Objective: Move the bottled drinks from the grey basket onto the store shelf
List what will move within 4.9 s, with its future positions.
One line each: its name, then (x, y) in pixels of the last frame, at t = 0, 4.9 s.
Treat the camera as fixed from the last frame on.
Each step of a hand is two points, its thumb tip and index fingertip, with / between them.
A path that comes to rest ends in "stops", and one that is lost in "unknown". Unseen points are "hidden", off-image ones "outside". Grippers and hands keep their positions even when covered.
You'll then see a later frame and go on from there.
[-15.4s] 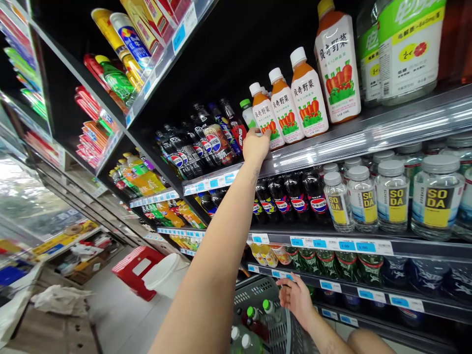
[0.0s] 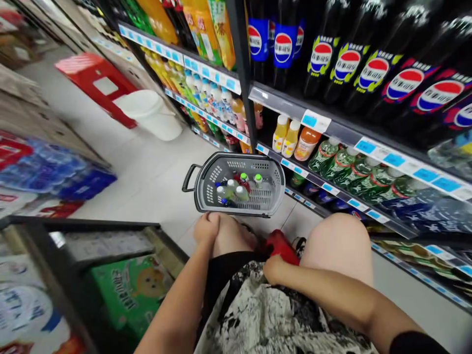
pale green drink bottle with white cap: (242, 194) (293, 191)
left hand: (216, 215)/(211, 211) (311, 125)/(267, 106)
right hand: (268, 282)/(265, 278) (313, 214)/(328, 197)

